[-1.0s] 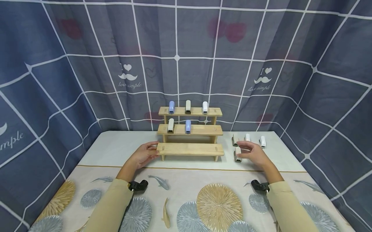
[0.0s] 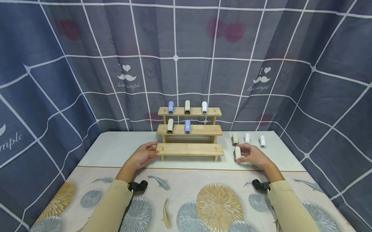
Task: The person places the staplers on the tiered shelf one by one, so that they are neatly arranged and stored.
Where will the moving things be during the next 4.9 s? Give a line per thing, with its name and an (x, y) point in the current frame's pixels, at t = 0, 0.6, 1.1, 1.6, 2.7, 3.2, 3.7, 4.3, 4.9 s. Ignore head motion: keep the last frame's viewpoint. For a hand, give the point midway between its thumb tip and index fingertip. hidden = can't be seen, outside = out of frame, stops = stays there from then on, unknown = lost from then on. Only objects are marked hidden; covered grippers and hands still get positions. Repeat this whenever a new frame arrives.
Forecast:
cream stapler: (237, 153) (238, 154) (237, 154) (236, 155) (227, 152) (221, 147) (215, 140) (210, 133) (207, 128)
right hand: (236, 155) (237, 155) (236, 156) (236, 156) (226, 154) (220, 148) (214, 142) (209, 133) (206, 128)

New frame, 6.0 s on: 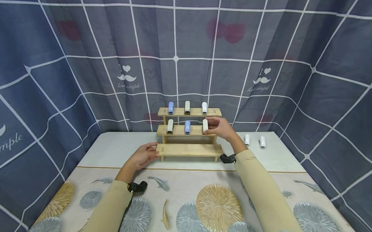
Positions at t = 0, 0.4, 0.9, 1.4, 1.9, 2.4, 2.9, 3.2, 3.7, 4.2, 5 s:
right hand: (203, 126) (203, 126) (204, 126) (210, 128) (225, 135) (241, 140) (255, 139) (259, 138) (260, 139) (263, 142) (262, 143)

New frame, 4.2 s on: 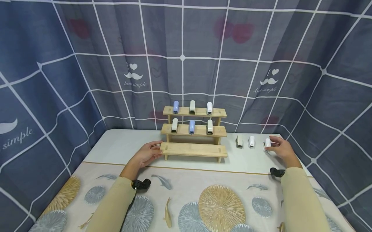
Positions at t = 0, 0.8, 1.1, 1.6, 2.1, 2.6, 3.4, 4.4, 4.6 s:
white stapler: (267, 144) (267, 144) (267, 144) (266, 145) (261, 146) (255, 149) (244, 153) (225, 157) (220, 158)
right hand: (268, 144) (267, 145) (267, 146) (266, 147) (261, 147) (254, 149) (243, 154) (224, 158) (219, 159)

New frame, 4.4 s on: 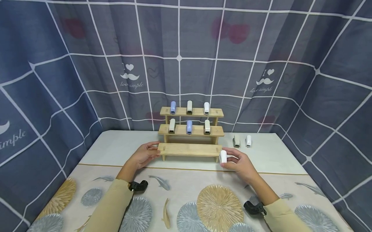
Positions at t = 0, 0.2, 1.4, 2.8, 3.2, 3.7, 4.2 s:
white stapler: (223, 157) (218, 157) (191, 151) (171, 146) stops
right hand: (222, 158) (216, 159) (188, 154) (168, 148) stops

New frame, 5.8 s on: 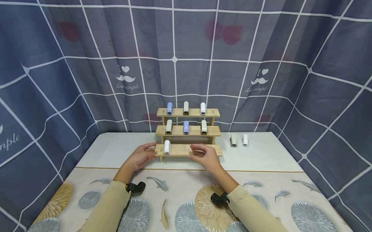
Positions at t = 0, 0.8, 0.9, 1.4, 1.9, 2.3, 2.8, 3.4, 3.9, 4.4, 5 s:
right hand: (188, 152) (215, 152) (217, 152) (232, 147) (241, 141) (244, 138) (245, 138) (245, 140) stops

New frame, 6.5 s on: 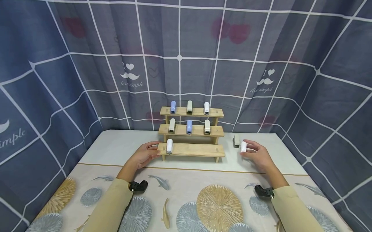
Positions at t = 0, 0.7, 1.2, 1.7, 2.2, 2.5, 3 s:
white stapler: (244, 147) (233, 152) (226, 154) (215, 154) (206, 153) (201, 152) (194, 150)
right hand: (242, 148) (232, 154) (225, 155) (214, 155) (204, 155) (199, 154) (191, 150)

